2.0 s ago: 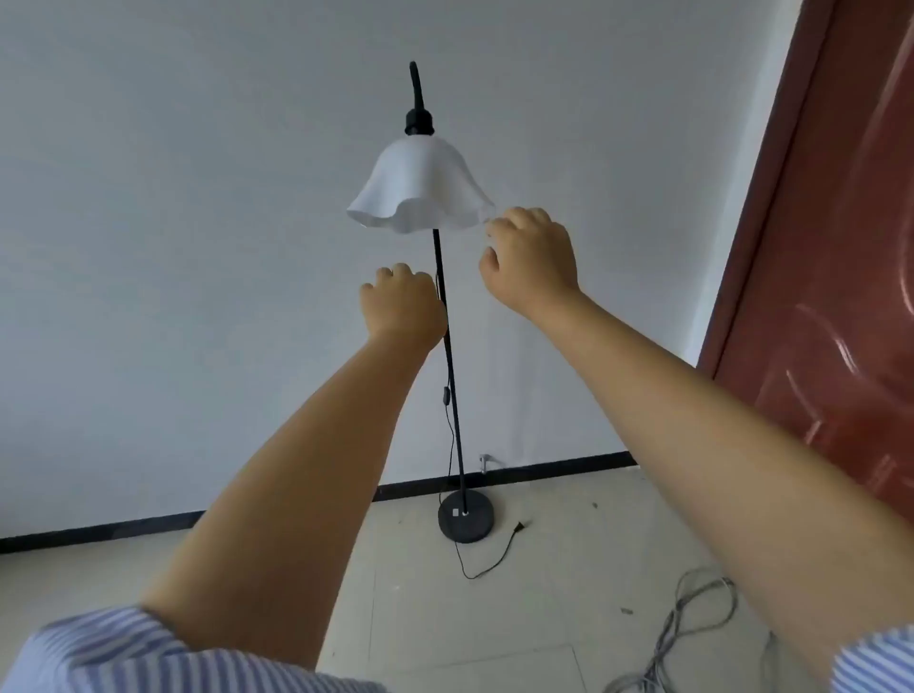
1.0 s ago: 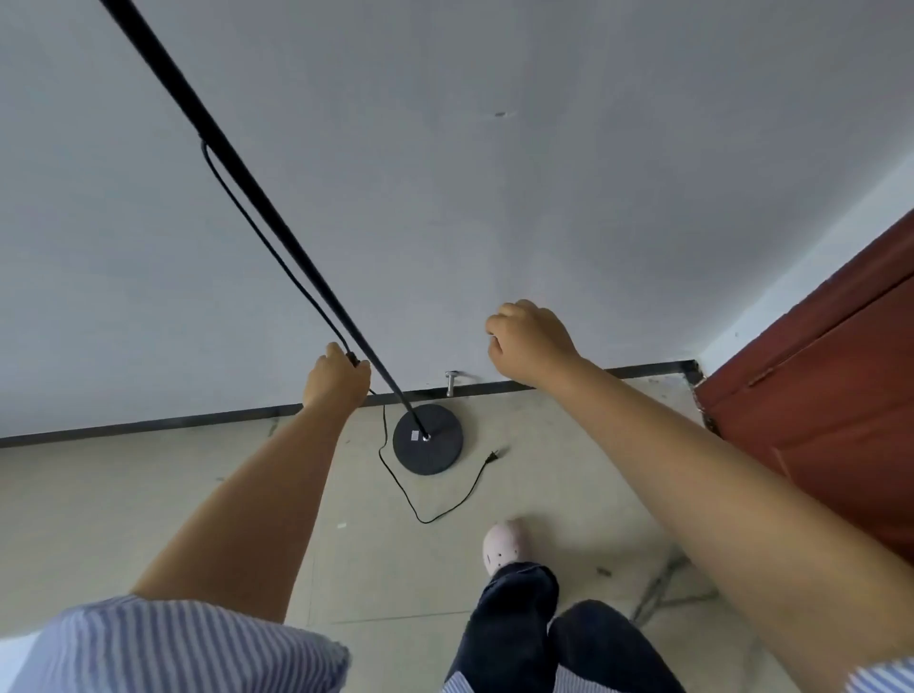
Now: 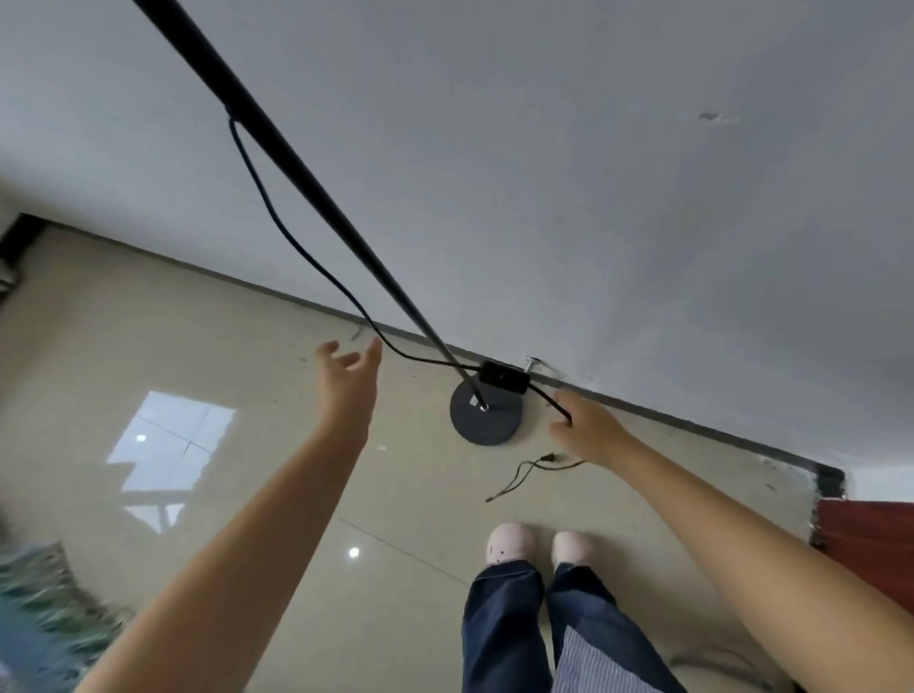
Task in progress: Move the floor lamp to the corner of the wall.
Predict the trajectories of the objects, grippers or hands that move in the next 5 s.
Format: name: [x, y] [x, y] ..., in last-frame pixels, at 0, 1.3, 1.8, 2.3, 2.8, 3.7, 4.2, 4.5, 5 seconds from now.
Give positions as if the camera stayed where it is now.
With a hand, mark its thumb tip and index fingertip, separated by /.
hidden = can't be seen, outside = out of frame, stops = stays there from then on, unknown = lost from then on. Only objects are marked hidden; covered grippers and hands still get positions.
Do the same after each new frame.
black floor lamp with white shade: [328, 212] [74, 246] outside outside outside outside outside outside outside
black power cord with switch and plug: [531, 386] [297, 356] [148, 380] outside outside outside outside outside outside
left hand: [374, 340]/[354, 347] outside outside outside outside outside outside outside outside
right hand: [551, 422]/[541, 421] [239, 320]/[244, 332] [10, 351]/[22, 362] outside outside outside outside outside outside

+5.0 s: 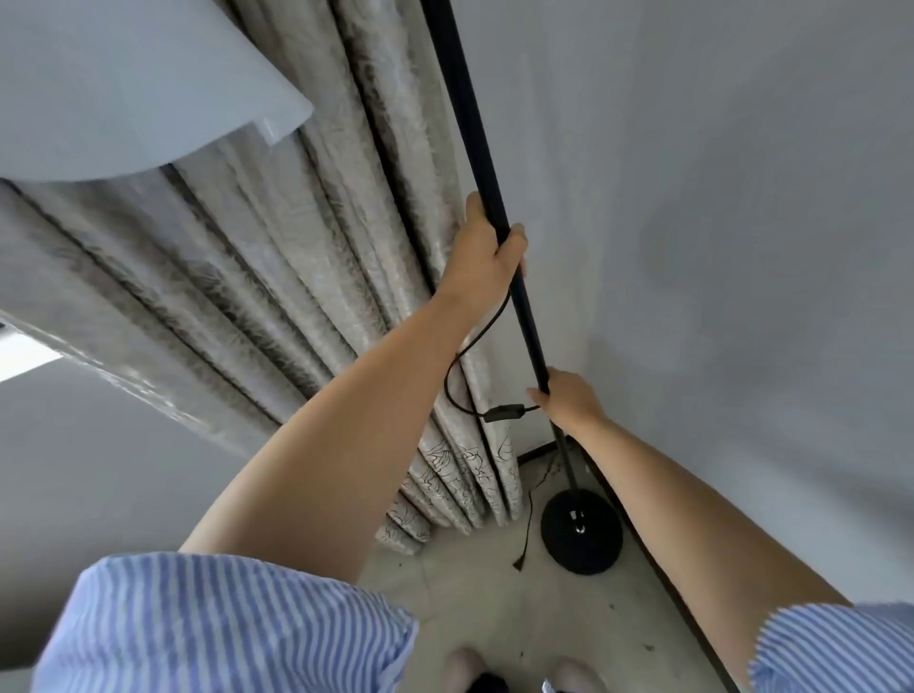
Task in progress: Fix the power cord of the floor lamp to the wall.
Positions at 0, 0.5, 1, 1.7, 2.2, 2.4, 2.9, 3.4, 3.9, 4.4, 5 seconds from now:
black floor lamp with white shade: [526, 314] [545, 321] [546, 305] [528, 297] [536, 319] [546, 343] stops
black power cord with switch and plug: [523, 410] [614, 423] [615, 391] [617, 374] [664, 408] [684, 483] outside outside outside [728, 691] [686, 511]
left hand: [511, 221]/[512, 213] [545, 218]/[543, 232] [533, 163]/[550, 188] [530, 177]/[543, 210] [544, 268]/[508, 253] [545, 359]/[506, 325] outside/[507, 631] outside outside [640, 621]/[621, 614] [642, 478]/[657, 478]
right hand: [530, 388]/[537, 382] [634, 422]/[626, 416] [645, 394]/[623, 386] [647, 375]/[625, 373] [695, 415]/[663, 400] [697, 494]/[682, 462] outside outside outside outside [717, 535]/[704, 538]

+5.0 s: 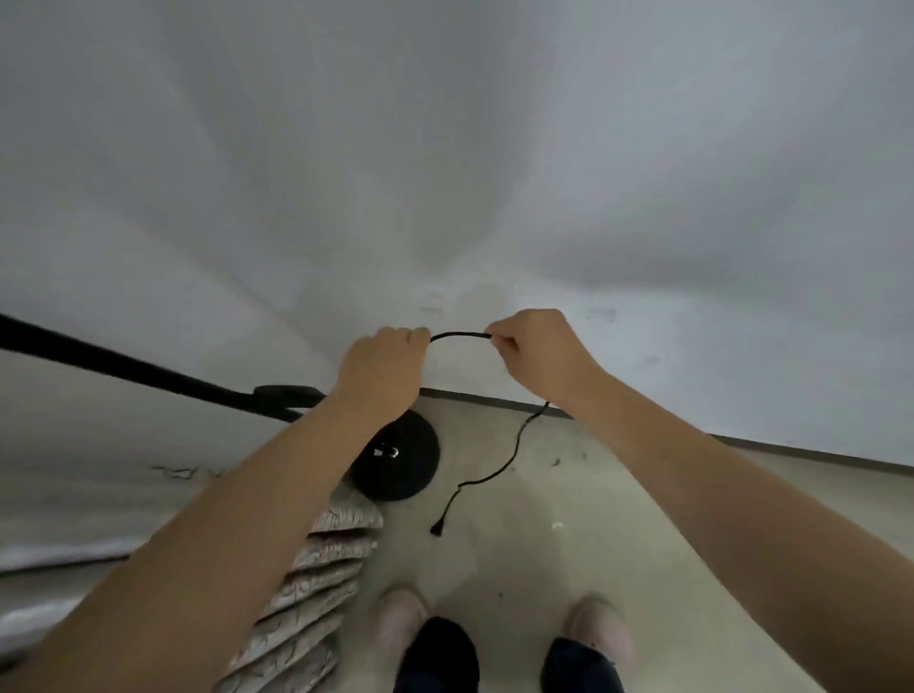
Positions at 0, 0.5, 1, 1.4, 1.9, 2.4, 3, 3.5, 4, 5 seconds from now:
black power cord with switch and plug: [460, 334] [430, 327] [435, 327] [433, 321] [438, 320] [497, 344] [566, 356] [586, 322] [611, 309] [629, 307]
left hand: [396, 350]/[412, 335] [363, 334]/[377, 339] [384, 350]/[391, 368] [382, 345]/[397, 360] [387, 327]/[399, 346] [464, 337]/[471, 338] [553, 348]/[558, 336] [573, 313]/[579, 289] [562, 326]/[583, 315] [644, 367]/[643, 364]
right hand: [500, 324]/[496, 341] [458, 325]/[451, 315] [452, 311]/[457, 307] [463, 308]/[462, 307] [482, 330]/[477, 334] [512, 353]/[496, 368] [602, 358]/[595, 358] [611, 313]/[607, 307] [642, 309]/[639, 305] [643, 384]/[634, 398]

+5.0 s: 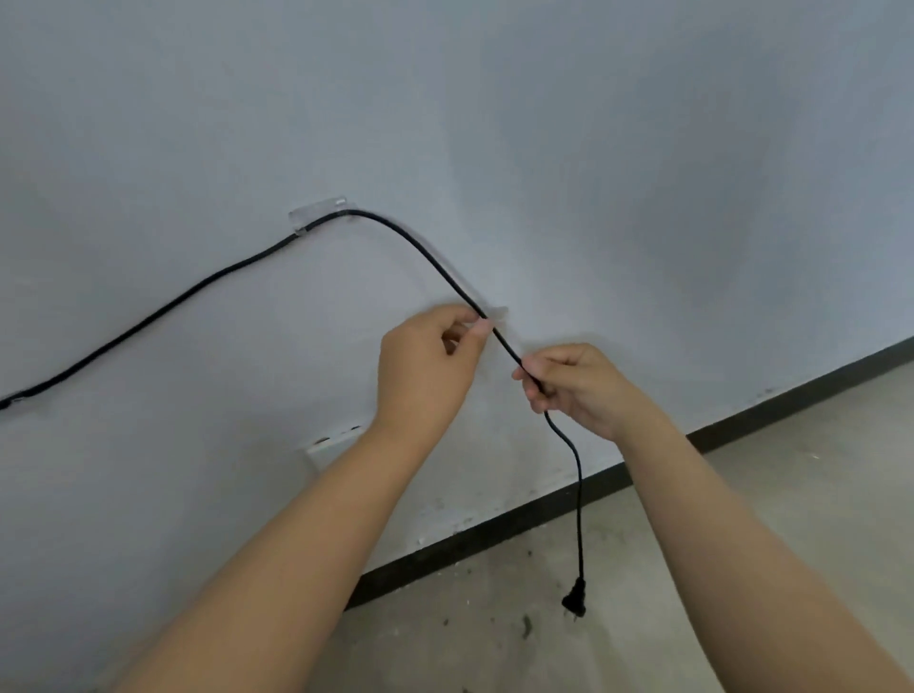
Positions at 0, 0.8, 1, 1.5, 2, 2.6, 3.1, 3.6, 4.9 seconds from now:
black power cord with switch and plug: [400, 231] [409, 244] [415, 247] [400, 236] [508, 351] [475, 410] [468, 435] [482, 418] [493, 407]
left hand: [483, 311]/[483, 315] [484, 300]/[495, 312] [485, 298]/[500, 314] [455, 323]/[466, 324] [410, 483]/[415, 465] [425, 579]/[432, 606] [389, 553]/[399, 556] [392, 544]/[404, 554] [394, 531]/[401, 541]
right hand: [516, 364]/[514, 385] [510, 328]/[519, 357] [518, 331]/[529, 361] [502, 394]/[503, 409] [513, 443]/[524, 460] [438, 499]/[436, 513] [433, 487]/[432, 500] [441, 486]/[437, 502] [450, 488]/[446, 505]

